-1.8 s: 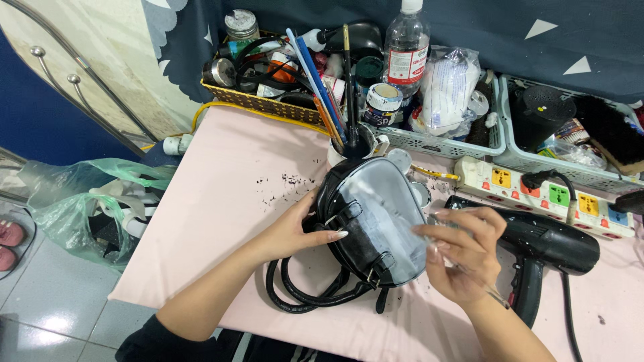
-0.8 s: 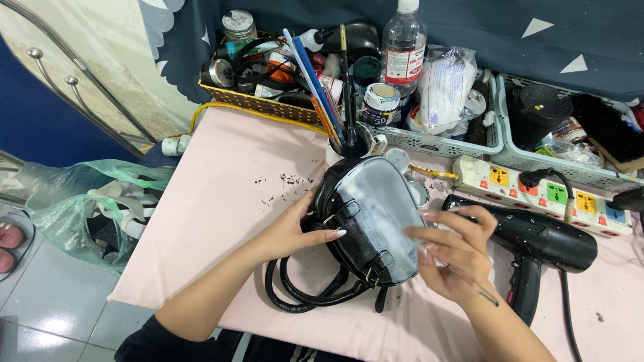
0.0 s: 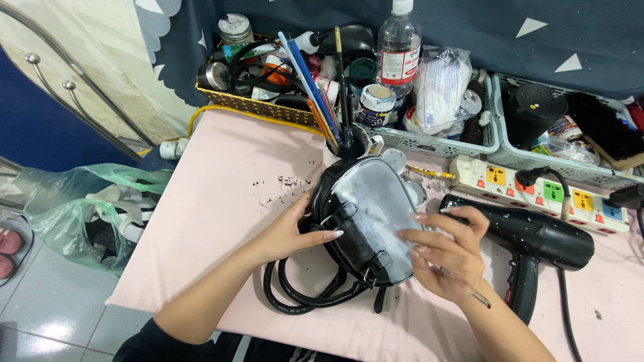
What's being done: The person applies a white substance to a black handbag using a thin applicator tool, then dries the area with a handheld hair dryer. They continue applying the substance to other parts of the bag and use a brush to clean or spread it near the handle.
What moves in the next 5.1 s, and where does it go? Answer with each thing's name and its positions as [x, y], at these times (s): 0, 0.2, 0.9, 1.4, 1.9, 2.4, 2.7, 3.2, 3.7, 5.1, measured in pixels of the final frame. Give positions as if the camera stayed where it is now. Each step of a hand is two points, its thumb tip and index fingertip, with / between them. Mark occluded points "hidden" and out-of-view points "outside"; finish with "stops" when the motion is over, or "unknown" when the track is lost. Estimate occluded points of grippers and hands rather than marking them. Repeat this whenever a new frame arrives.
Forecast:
thin paintbrush: [423, 257] [424, 252] [435, 239] [440, 228] [427, 251] [416, 252] [427, 241] [408, 255] [408, 259] [414, 258]
right hand: [410, 242]/[427, 246] [416, 238]/[434, 242] [435, 228]/[445, 234] [445, 219]/[455, 228] [421, 241]/[438, 244] [410, 243]/[423, 250] [424, 234]/[438, 239] [406, 254]/[418, 265] [403, 257]/[418, 262] [413, 248]/[427, 255]

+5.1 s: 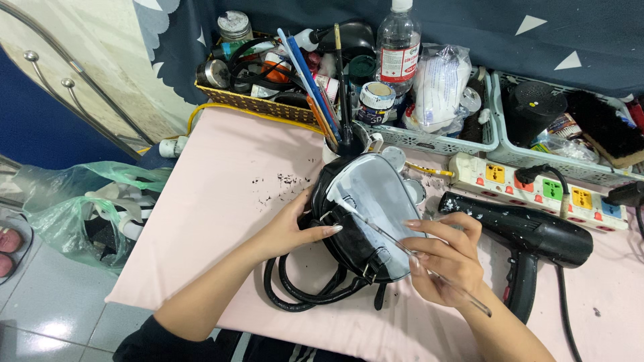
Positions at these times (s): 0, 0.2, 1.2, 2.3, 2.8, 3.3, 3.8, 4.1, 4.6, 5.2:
thin paintbrush: [413, 255] [412, 258] [422, 247] [430, 250] [424, 240] [431, 245] [441, 252] [428, 242] [432, 243] [439, 256]
right hand: [411, 246]/[425, 253] [408, 249]/[422, 253] [420, 239]/[430, 245] [423, 242]/[436, 246] [422, 234]/[436, 238] [430, 237]/[439, 241] [432, 239]/[445, 244] [428, 239]/[442, 241] [430, 239]/[441, 238] [431, 249]/[439, 248]

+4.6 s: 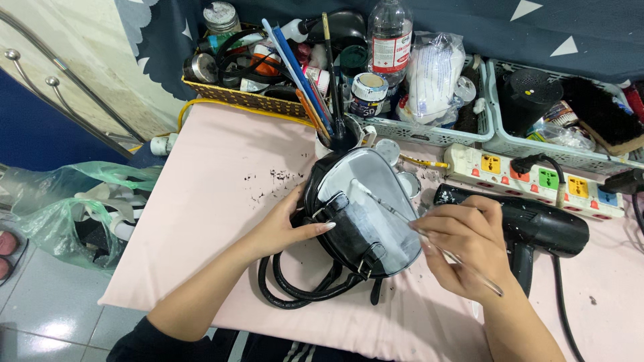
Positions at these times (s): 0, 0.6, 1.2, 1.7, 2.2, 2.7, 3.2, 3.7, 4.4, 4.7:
thin paintbrush: [427, 237] [434, 250] [430, 248] [433, 251] [409, 251] [423, 256] [417, 252] [409, 251] [414, 259] [417, 259]
right hand: [425, 233]/[436, 232] [426, 243]/[434, 243] [427, 246]/[436, 246] [427, 248]/[434, 246] [406, 252]/[417, 251] [414, 246]/[423, 246] [413, 247]/[420, 250] [406, 251]/[419, 250] stops

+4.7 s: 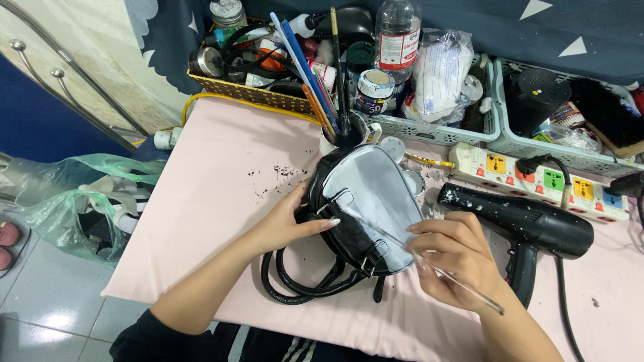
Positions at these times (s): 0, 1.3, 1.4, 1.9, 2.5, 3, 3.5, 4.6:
thin paintbrush: [423, 259] [424, 253] [428, 247] [430, 249] [469, 269] [437, 264] [438, 250] [435, 239]
right hand: [415, 254]/[426, 256] [419, 249]/[429, 245] [422, 241]/[436, 241] [422, 244]/[435, 245] [458, 256]/[460, 260] [429, 262]/[434, 256] [434, 255]/[444, 252] [433, 244]/[445, 240]

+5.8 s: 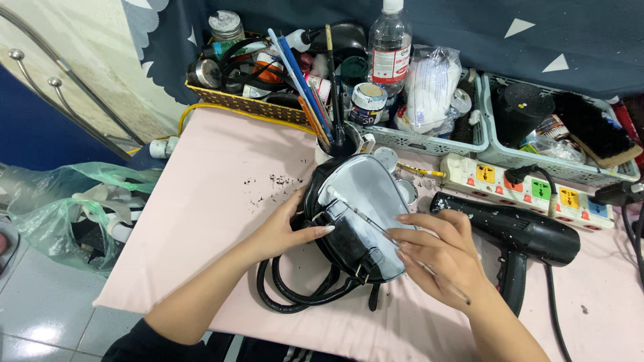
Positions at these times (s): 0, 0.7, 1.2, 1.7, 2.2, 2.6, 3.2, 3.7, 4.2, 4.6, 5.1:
thin paintbrush: [399, 245] [441, 244] [436, 247] [430, 242] [458, 264] [430, 257] [432, 270] [432, 267] [441, 265] [445, 262] [455, 274]
right hand: [402, 249]/[411, 248] [431, 231]/[443, 233] [428, 243]/[436, 245] [427, 247]/[436, 242] [446, 263]/[450, 255] [424, 261]/[431, 255] [427, 270]/[433, 265] [429, 273]/[433, 266] [438, 270]/[441, 265] [447, 280]/[446, 275] [452, 280]/[454, 276]

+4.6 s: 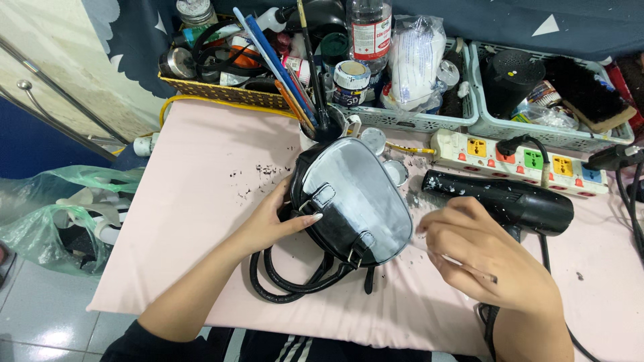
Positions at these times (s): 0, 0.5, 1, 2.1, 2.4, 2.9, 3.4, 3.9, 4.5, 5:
black handbag with white-painted panel: [348, 204] [348, 204] [347, 204] [347, 205] [348, 205] [348, 206] [349, 206] [348, 207] [347, 206] [327, 203]
thin paintbrush: [433, 241] [443, 253] [423, 244] [441, 257] [440, 249] [435, 257] [443, 250] [457, 272] [509, 242] [441, 197]
left hand: [315, 220]/[304, 171] [314, 220]/[304, 171] [314, 220]/[304, 172] [315, 220]/[303, 171] [315, 220]/[303, 171] [315, 221]/[303, 171] [315, 222]/[304, 172] [314, 223]/[305, 173] [316, 224]/[300, 172] [297, 233]/[278, 192]
right hand: [436, 260]/[434, 255] [441, 260]/[442, 255] [421, 252]/[421, 245] [446, 265]/[444, 261] [438, 255]/[436, 248] [436, 269]/[440, 262] [438, 258]/[434, 248] [452, 277]/[455, 274] [492, 237]/[499, 234] [437, 201]/[445, 196]

